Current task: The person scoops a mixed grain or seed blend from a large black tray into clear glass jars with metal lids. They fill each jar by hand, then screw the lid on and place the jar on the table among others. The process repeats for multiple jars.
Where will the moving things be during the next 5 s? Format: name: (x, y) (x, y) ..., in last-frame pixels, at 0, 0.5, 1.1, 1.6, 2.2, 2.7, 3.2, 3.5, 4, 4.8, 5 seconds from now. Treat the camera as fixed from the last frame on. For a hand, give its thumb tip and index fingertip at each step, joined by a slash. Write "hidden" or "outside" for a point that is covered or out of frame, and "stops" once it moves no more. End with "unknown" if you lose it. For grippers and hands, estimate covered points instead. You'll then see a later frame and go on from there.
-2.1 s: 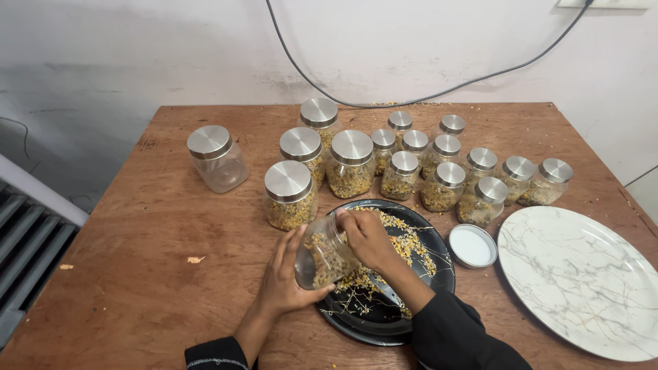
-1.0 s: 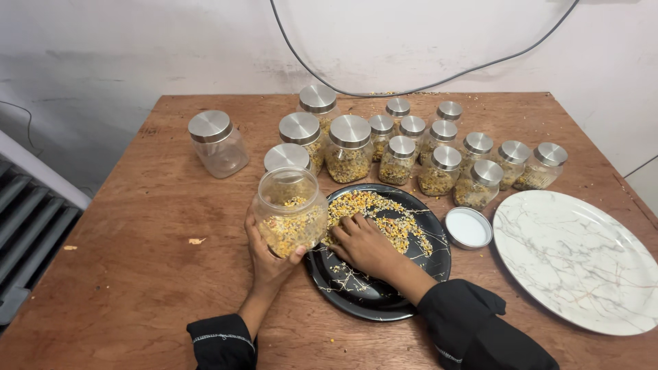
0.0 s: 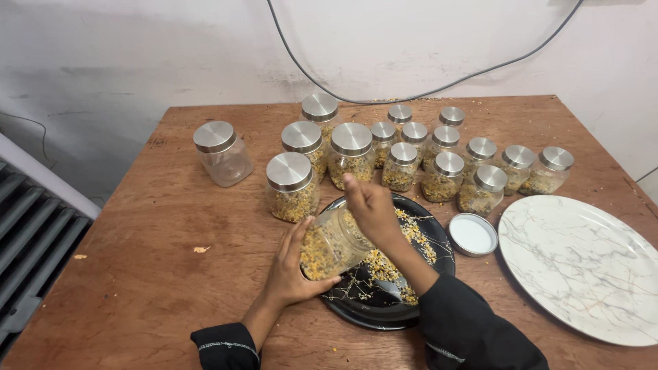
large clear glass jar: (333, 245) (332, 244) (331, 246) (327, 242) (281, 217) (323, 246) (326, 258) (327, 262) (324, 256) (257, 228) (261, 224)
round metal lid: (473, 234) (473, 234) (473, 234) (473, 234) (470, 236) (378, 208) (360, 245) (369, 253) (361, 244) (249, 206) (253, 202)
yellow mixed grain blend: (391, 252) (395, 248) (395, 256) (383, 277) stops
left hand: (338, 279)/(307, 215) (339, 280)/(310, 216) (338, 281)/(309, 215) (333, 272)/(300, 211) (299, 248)/(249, 209) (329, 278)/(293, 216) (330, 289)/(308, 223) (332, 294)/(314, 227) (333, 289)/(307, 227) (274, 253)/(224, 223) (216, 219)/(214, 203)
right hand: (349, 177)/(357, 206) (342, 187)/(350, 210) (336, 197)/(352, 218) (348, 214)/(342, 211) (460, 253)/(451, 212) (369, 243)/(387, 190) (364, 282)/(342, 218) (368, 278)/(356, 222) (366, 274)/(347, 226) (372, 227)/(382, 225) (368, 229)/(380, 227)

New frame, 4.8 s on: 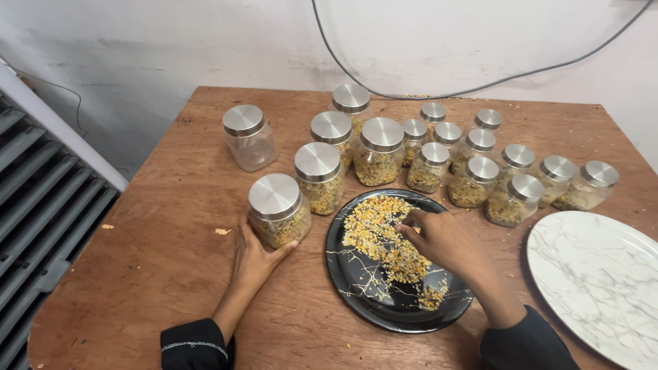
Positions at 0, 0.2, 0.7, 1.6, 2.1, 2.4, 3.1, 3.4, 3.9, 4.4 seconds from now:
large clear glass jar: (252, 144) (252, 144) (255, 138) (353, 222) (367, 253) (364, 305) (373, 276) (357, 249) (341, 240) (338, 236)
round metal lid: (243, 119) (243, 119) (248, 114) (399, 226) (408, 251) (413, 278) (381, 227) (354, 212) (311, 215) (311, 206)
yellow mixed grain blend: (386, 242) (386, 242) (386, 242) (386, 242) (386, 242) (386, 242) (386, 242) (386, 242) (401, 232) (396, 237)
left hand: (294, 244)/(247, 209) (240, 204)/(239, 188) (273, 147)/(215, 113) (363, 242)/(366, 209) (370, 296)/(353, 212) (340, 283)/(373, 270) (330, 300)/(362, 234) (337, 285)/(340, 221) (347, 284)/(315, 227) (344, 279)/(312, 225)
right hand: (399, 228)/(409, 227) (394, 230)/(406, 229) (382, 245)/(390, 235) (387, 238)/(394, 198) (412, 288)/(384, 242) (441, 318)/(397, 281) (402, 219)/(382, 217) (406, 245)/(401, 219) (388, 271)/(383, 231) (434, 191)/(415, 198)

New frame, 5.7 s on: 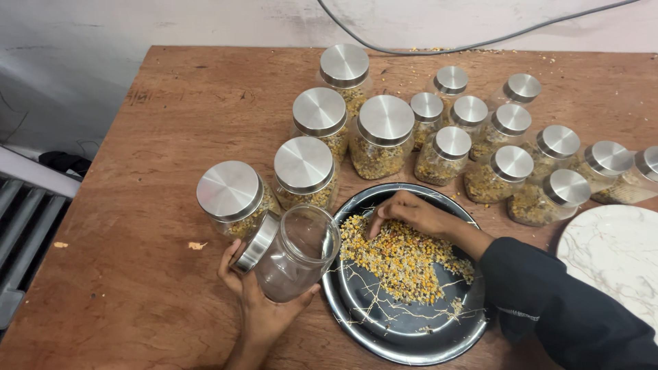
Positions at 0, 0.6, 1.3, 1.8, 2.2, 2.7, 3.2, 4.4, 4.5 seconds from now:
large clear glass jar: (295, 254) (297, 255) (295, 253) (295, 257) (298, 258) (298, 266) (312, 276) (359, 279) (356, 278)
round metal lid: (256, 242) (255, 244) (255, 241) (256, 245) (259, 244) (258, 253) (272, 261) (330, 259) (326, 256)
yellow mixed grain blend: (401, 259) (396, 265) (396, 287) (403, 298) (411, 293) (426, 295) (427, 287) (447, 310) (454, 317)
left hand: (317, 289)/(268, 252) (320, 292)/(265, 254) (318, 290)/(263, 252) (320, 289)/(264, 253) (321, 292)/(268, 258) (322, 300)/(264, 265) (332, 313)/(272, 270) (366, 311)/(327, 269) (366, 310)/(322, 267)
right hand: (380, 209)/(371, 231) (353, 213)/(351, 227) (338, 246)/(352, 273) (341, 267)/(355, 291) (376, 299)/(384, 295) (373, 269)/(369, 248) (376, 287)/(369, 263) (417, 190)/(408, 233) (420, 194)/(407, 234)

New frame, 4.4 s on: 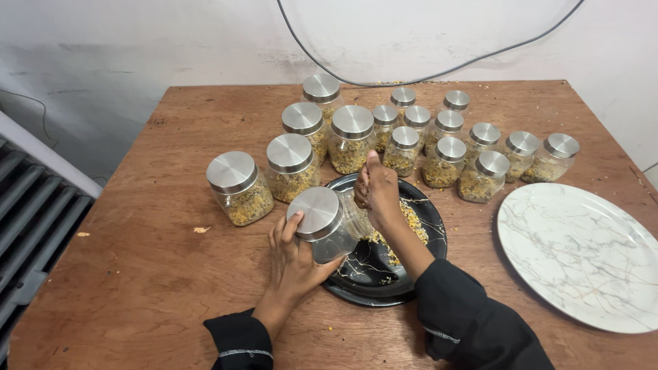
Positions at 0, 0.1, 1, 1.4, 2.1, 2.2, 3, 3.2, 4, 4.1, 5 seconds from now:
large clear glass jar: (337, 228) (334, 227) (331, 229) (330, 228) (322, 219) (323, 217) (320, 216) (317, 214) (322, 221) stops
round metal lid: (314, 213) (310, 211) (306, 211) (307, 209) (292, 201) (294, 200) (291, 200) (287, 200) (292, 203) stops
yellow mixed grain blend: (396, 221) (399, 221) (400, 225) (398, 225) (377, 230) (377, 230) (380, 215) (381, 218) (379, 218) stops
left hand: (345, 258)/(310, 217) (345, 257)/(307, 216) (343, 256)/(306, 213) (343, 256)/(307, 210) (336, 248)/(290, 205) (336, 247)/(289, 205) (335, 246)/(294, 213) (333, 245)/(291, 212) (335, 250)/(291, 207) (336, 251)/(293, 208) (337, 256)/(295, 206)
right hand: (376, 154)/(372, 188) (377, 153)/(371, 187) (378, 163)/(368, 196) (356, 171)/(353, 206) (372, 206)/(370, 201) (372, 246)/(375, 203) (351, 219)/(344, 198) (350, 218)/(347, 206) (355, 187)/(365, 208) (363, 169)/(370, 201) (371, 161)/(366, 195)

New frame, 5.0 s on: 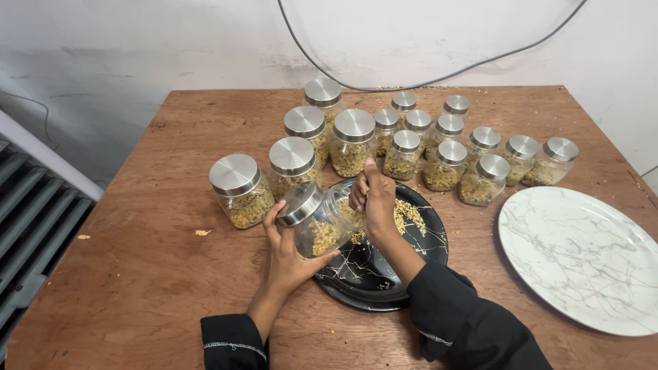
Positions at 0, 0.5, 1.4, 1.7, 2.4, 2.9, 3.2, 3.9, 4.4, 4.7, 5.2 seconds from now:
large clear glass jar: (327, 223) (326, 224) (313, 212) (311, 210) (315, 211) (314, 212) (316, 212) (327, 221) (337, 230) stops
round metal lid: (299, 203) (299, 205) (283, 198) (281, 197) (284, 196) (283, 200) (285, 198) (297, 204) (310, 208) stops
yellow mixed grain blend: (377, 213) (377, 214) (375, 217) (368, 222) (359, 223) (360, 215) (366, 215) (380, 204) (373, 204) (373, 205) (368, 213)
left hand: (339, 255)/(297, 205) (339, 256)/(297, 205) (331, 240)/(289, 212) (329, 238)/(287, 211) (331, 241)/(287, 209) (331, 242)/(288, 211) (332, 242)/(289, 210) (339, 254)/(294, 205) (348, 266)/(306, 208) stops
right hand: (372, 160)/(367, 194) (364, 165)/(362, 200) (406, 185)/(393, 186) (378, 186)/(365, 197) (358, 238)/(356, 207) (344, 219)/(337, 205) (349, 214)/(357, 212) (366, 171)/(376, 204) (370, 168)/(369, 205) (372, 170)/(369, 208) (352, 184)/(354, 218)

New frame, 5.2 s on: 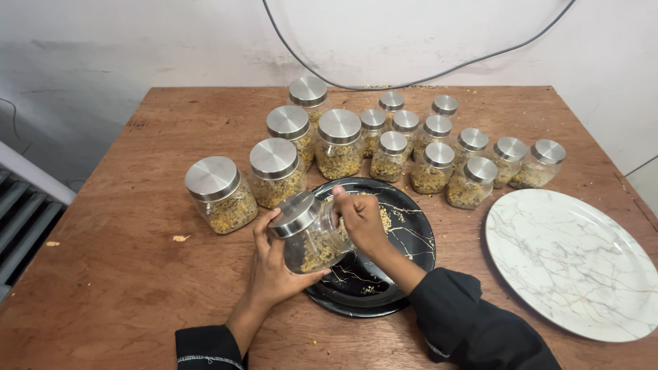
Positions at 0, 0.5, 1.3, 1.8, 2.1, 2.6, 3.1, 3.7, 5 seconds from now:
large clear glass jar: (318, 238) (309, 227) (294, 218) (293, 219) (291, 217) (295, 218) (298, 219) (301, 220) (304, 223)
round metal lid: (292, 215) (278, 208) (263, 203) (262, 203) (259, 202) (263, 203) (266, 204) (269, 205) (273, 205)
yellow mixed grain blend: (355, 220) (371, 221) (353, 237) (351, 238) (347, 241) (349, 240) (354, 227) (360, 221) (307, 234)
left hand: (330, 274)/(291, 215) (322, 260)/(279, 216) (311, 248)/(268, 217) (312, 248)/(268, 216) (309, 246)/(268, 217) (312, 247)/(266, 212) (314, 250)/(272, 218) (315, 252)/(276, 220) (317, 255)/(277, 213)
right hand: (337, 190)/(340, 225) (394, 166)/(377, 190) (351, 181)/(343, 189) (328, 184)/(321, 196) (324, 204)/(322, 221) (322, 268)/(317, 243) (339, 239)/(340, 221) (343, 218)/(353, 216) (346, 220)/(352, 194)

